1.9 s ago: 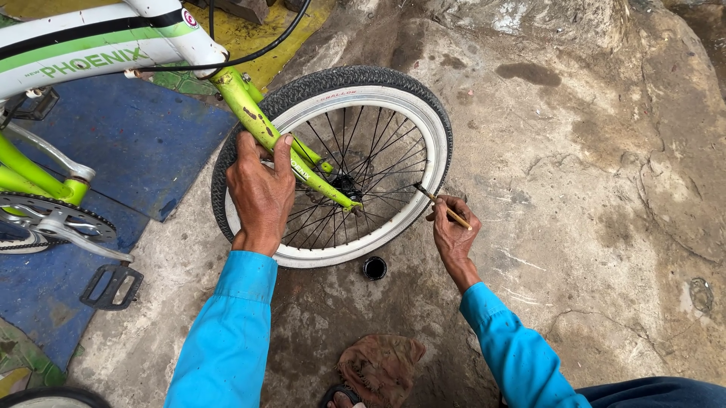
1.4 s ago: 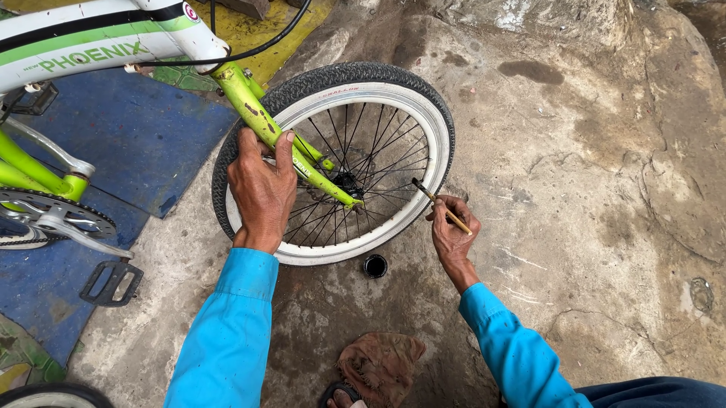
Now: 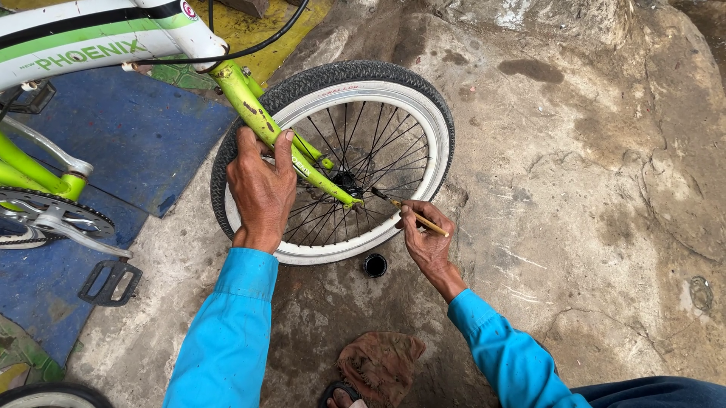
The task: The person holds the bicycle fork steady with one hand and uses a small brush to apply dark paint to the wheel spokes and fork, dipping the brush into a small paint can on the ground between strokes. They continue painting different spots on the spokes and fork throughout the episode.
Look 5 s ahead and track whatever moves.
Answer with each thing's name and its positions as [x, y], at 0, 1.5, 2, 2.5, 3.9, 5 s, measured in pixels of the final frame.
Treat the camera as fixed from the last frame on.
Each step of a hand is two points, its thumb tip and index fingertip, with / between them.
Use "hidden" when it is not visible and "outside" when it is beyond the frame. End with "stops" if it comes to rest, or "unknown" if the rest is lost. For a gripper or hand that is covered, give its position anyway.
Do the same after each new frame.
small wooden-handled paintbrush: [410, 212] [411, 220] [421, 216] [425, 216] [395, 257] [416, 233]
right hand: [404, 206]/[402, 203] [404, 214]/[405, 212] [414, 210]/[414, 206] [421, 203]/[417, 204] [384, 260]/[385, 257] [411, 231]/[407, 232]

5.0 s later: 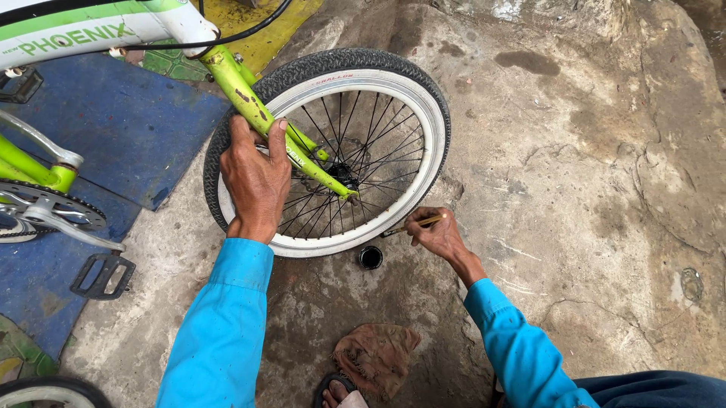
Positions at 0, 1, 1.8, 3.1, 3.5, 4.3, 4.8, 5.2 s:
small wooden-handled paintbrush: [412, 226] [439, 202] [426, 202] [432, 208] [432, 210] [431, 209] [435, 203] [436, 200]
right hand: [406, 223]/[403, 225] [434, 190]/[431, 190] [422, 191]/[419, 191] [425, 195]/[424, 194] [424, 197]/[423, 196] [423, 195]/[424, 195] [427, 190]/[428, 188] [429, 189]/[430, 187]

